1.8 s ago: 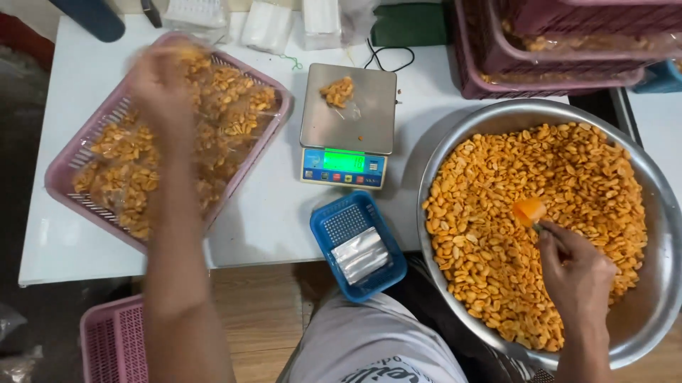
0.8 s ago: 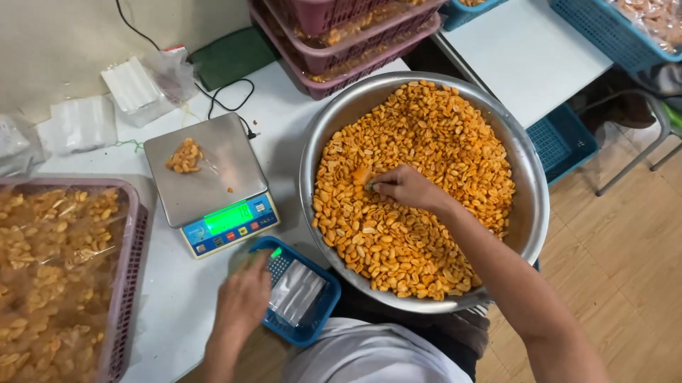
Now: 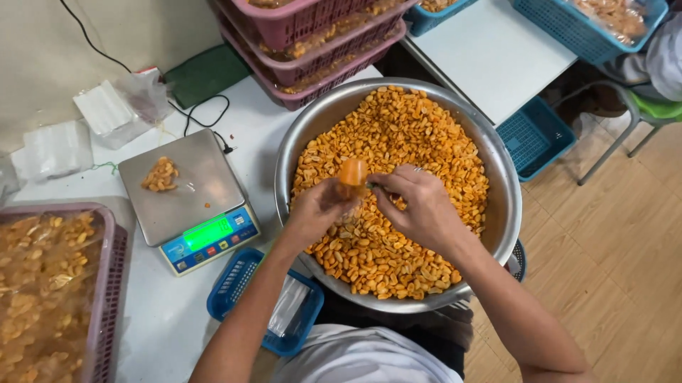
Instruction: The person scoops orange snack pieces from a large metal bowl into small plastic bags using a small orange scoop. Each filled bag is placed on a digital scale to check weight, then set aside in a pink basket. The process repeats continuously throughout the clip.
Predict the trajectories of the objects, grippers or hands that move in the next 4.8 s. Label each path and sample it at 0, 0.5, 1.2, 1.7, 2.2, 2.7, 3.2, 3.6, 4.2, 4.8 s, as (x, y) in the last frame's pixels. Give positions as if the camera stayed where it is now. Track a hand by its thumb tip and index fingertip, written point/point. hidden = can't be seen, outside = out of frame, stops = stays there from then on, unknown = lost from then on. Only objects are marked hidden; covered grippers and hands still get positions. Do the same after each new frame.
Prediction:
small orange scoop: (354, 173) (382, 174) (351, 198) (373, 180) (386, 175) (390, 180) (372, 199) (354, 130) (340, 203) (340, 178)
small clear snack bag: (162, 176) (162, 176) (164, 199) (333, 228) (354, 224) (266, 217) hidden hidden hidden hidden
small clear snack bag: (347, 200) (252, 152) (202, 162) stops
small clear snack bag: hidden hidden hidden hidden hidden hidden hidden hidden (293, 235) (337, 202)
left hand: (354, 200)/(352, 187) (254, 151)/(259, 152) (130, 189)/(133, 188) (336, 249)/(329, 207) (357, 240)/(355, 204) (244, 224)/(248, 215) (5, 252)/outside (273, 290)/(262, 295) (286, 238)/(290, 237) (342, 209)/(341, 190)
right hand: (375, 193)/(370, 185) (398, 191)/(394, 184) (374, 208)/(365, 204) (398, 186)/(390, 182) (415, 191)/(405, 183) (420, 189)/(413, 183) (394, 203)/(389, 199) (369, 146)/(365, 153) (361, 198)/(355, 199) (363, 200)/(357, 190)

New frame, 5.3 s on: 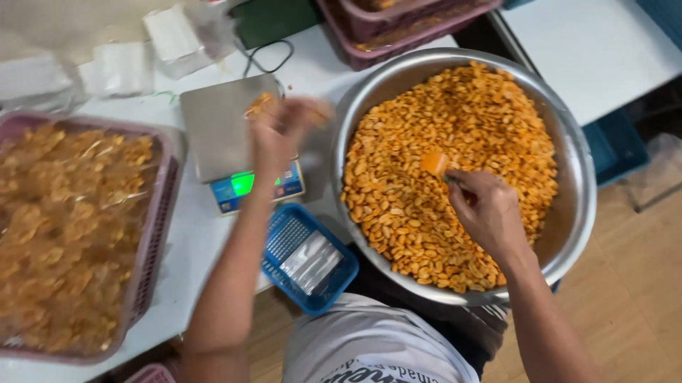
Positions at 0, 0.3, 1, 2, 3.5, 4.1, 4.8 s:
small orange scoop: (435, 164) (414, 176) (451, 162) (426, 174) (453, 147) (473, 185) (428, 105)
small clear snack bag: (261, 106) (261, 106) (393, 196) (264, 104) (260, 111) stops
small clear snack bag: (312, 114) (215, 112) (217, 116) (217, 116) (420, 182) (69, 187) hidden
left hand: (313, 112)/(313, 109) (261, 128)/(258, 115) (389, 220)/(392, 168) (267, 122)/(262, 109) (417, 209)/(425, 158) (79, 174)/(90, 171) (293, 249)/(280, 237)
right hand: (451, 184)/(447, 174) (432, 197)/(424, 188) (476, 184)/(467, 172) (446, 187)/(437, 180) (478, 174)/(473, 158) (499, 200)/(497, 193) (439, 113)/(442, 121)

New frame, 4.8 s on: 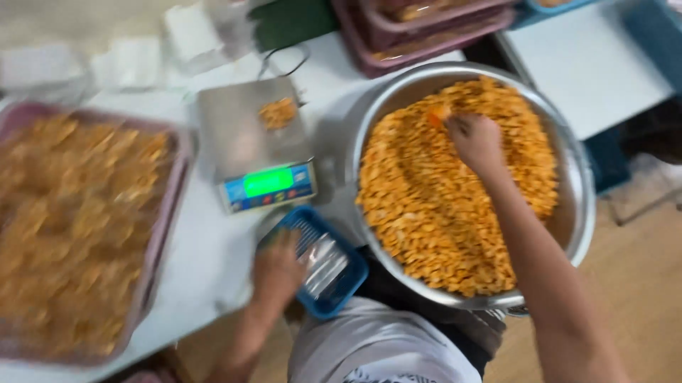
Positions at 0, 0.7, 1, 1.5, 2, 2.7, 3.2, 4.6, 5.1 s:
small orange scoop: (439, 116) (399, 179) (409, 174) (430, 145) (398, 166) (427, 141) (449, 148) (437, 165) (469, 161)
small clear snack bag: (278, 113) (278, 113) (278, 113) (278, 113) (278, 113) (278, 113) (278, 113) (399, 202) (422, 193)
small clear snack bag: hidden hidden (352, 192) (399, 170) (381, 171) (407, 173) (415, 167) (239, 113) (239, 113)
left hand: (304, 252)/(291, 240) (306, 240)/(307, 240) (351, 207)/(355, 205) (406, 175)/(405, 163) (381, 165)/(382, 160) (414, 175)/(411, 160) (412, 160)/(416, 158) (405, 222)/(404, 189) (418, 210)/(418, 187)
right hand: (450, 125)/(452, 132) (420, 177)/(410, 179) (442, 174)/(426, 175) (455, 160)/(443, 153) (412, 174)/(403, 175) (447, 164)/(440, 153) (463, 171)/(457, 162) (465, 177)/(455, 170) (504, 180)/(494, 170)

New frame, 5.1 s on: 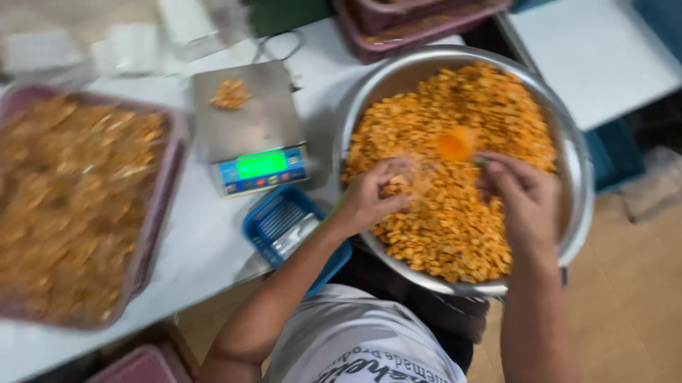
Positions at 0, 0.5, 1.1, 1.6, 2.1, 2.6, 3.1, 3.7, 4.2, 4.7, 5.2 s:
small orange scoop: (457, 146) (472, 178) (448, 87) (400, 168) (413, 157) (420, 141) (405, 156) (418, 143) (450, 140) (450, 142) (463, 141)
small clear snack bag: (410, 179) outside hidden hidden hidden hidden hidden hidden hidden hidden hidden
small clear snack bag: hidden hidden hidden hidden (368, 175) (398, 171) (371, 158) (382, 164) (410, 165) (405, 171) (409, 173)
left hand: (405, 196)/(406, 172) outside (316, 246)/(296, 236) (294, 231)/(293, 234) (373, 188)/(369, 188) (397, 179)/(396, 168) (376, 160)/(373, 162) (388, 171)/(381, 164) (409, 180)/(413, 153) (403, 191)/(412, 158) (412, 164)/(414, 163)
right hand: (491, 166)/(482, 156) (494, 194)/(489, 186) (450, 114)/(449, 113) (424, 174)/(411, 176) (447, 163)/(431, 161) (445, 159)/(434, 151) (416, 175)/(408, 173) (450, 156)/(437, 151) (454, 169)/(447, 162) (476, 164)/(464, 154) (499, 161)/(485, 151)

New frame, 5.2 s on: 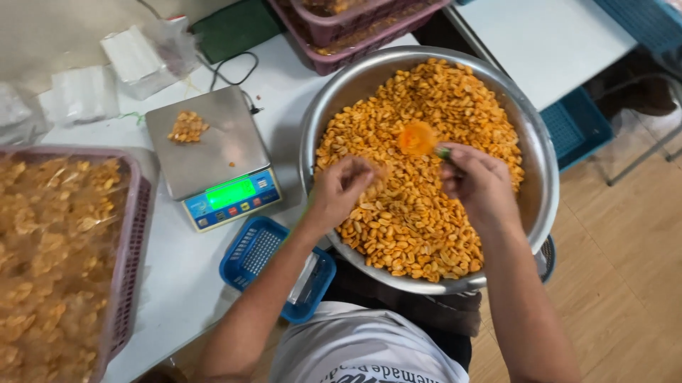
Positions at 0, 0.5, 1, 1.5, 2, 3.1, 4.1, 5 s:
small orange scoop: (419, 139) (406, 161) (384, 172) (398, 165) (410, 153) (431, 175) (406, 172) (366, 157)
small clear snack bag: (189, 128) (189, 128) (176, 118) (304, 176) (395, 211) outside hidden hidden
small clear snack bag: (372, 179) (230, 111) stops
left hand: (372, 170)/(374, 169) (223, 146)/(209, 116) (167, 144)/(161, 122) (297, 182)/(281, 147) (394, 231)/(396, 186) outside outside (284, 274)/(274, 248)
right hand: (457, 154)/(442, 146) (426, 173)/(415, 166) (405, 180)/(394, 177) (430, 172)/(416, 167) (443, 168)/(428, 160) (455, 186)/(449, 180) (426, 186)/(423, 177) (383, 167)/(375, 166)

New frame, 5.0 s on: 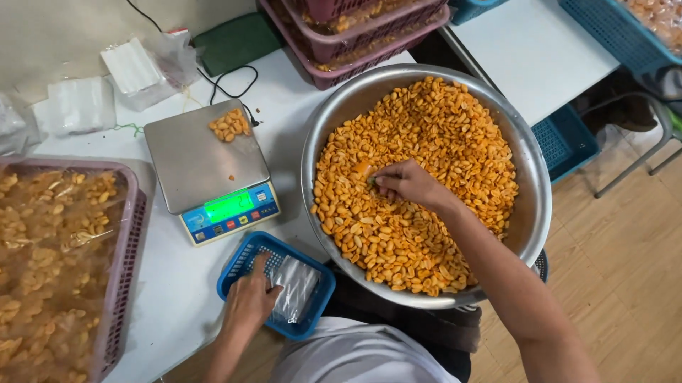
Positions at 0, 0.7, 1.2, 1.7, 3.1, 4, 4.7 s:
small orange scoop: (363, 171) (375, 173) (370, 168) (392, 161) (413, 201) (408, 206) (427, 200)
small clear snack bag: (230, 124) (230, 124) (230, 124) (230, 124) (375, 206) (395, 235) outside
small clear snack bag: hidden (327, 199) (363, 196) (378, 196) (172, 130) stops
left hand: (280, 288)/(270, 262) (339, 203)/(331, 205) (368, 208)/(365, 182) (377, 213)/(375, 181) (373, 204)/(377, 192) (390, 219)/(403, 215) outside
right hand: (380, 181)/(372, 180) (405, 173)/(393, 172) (396, 186)/(386, 174) (422, 180)/(411, 170) (434, 215)/(426, 205) (432, 224)/(425, 213) (450, 211)/(445, 203)

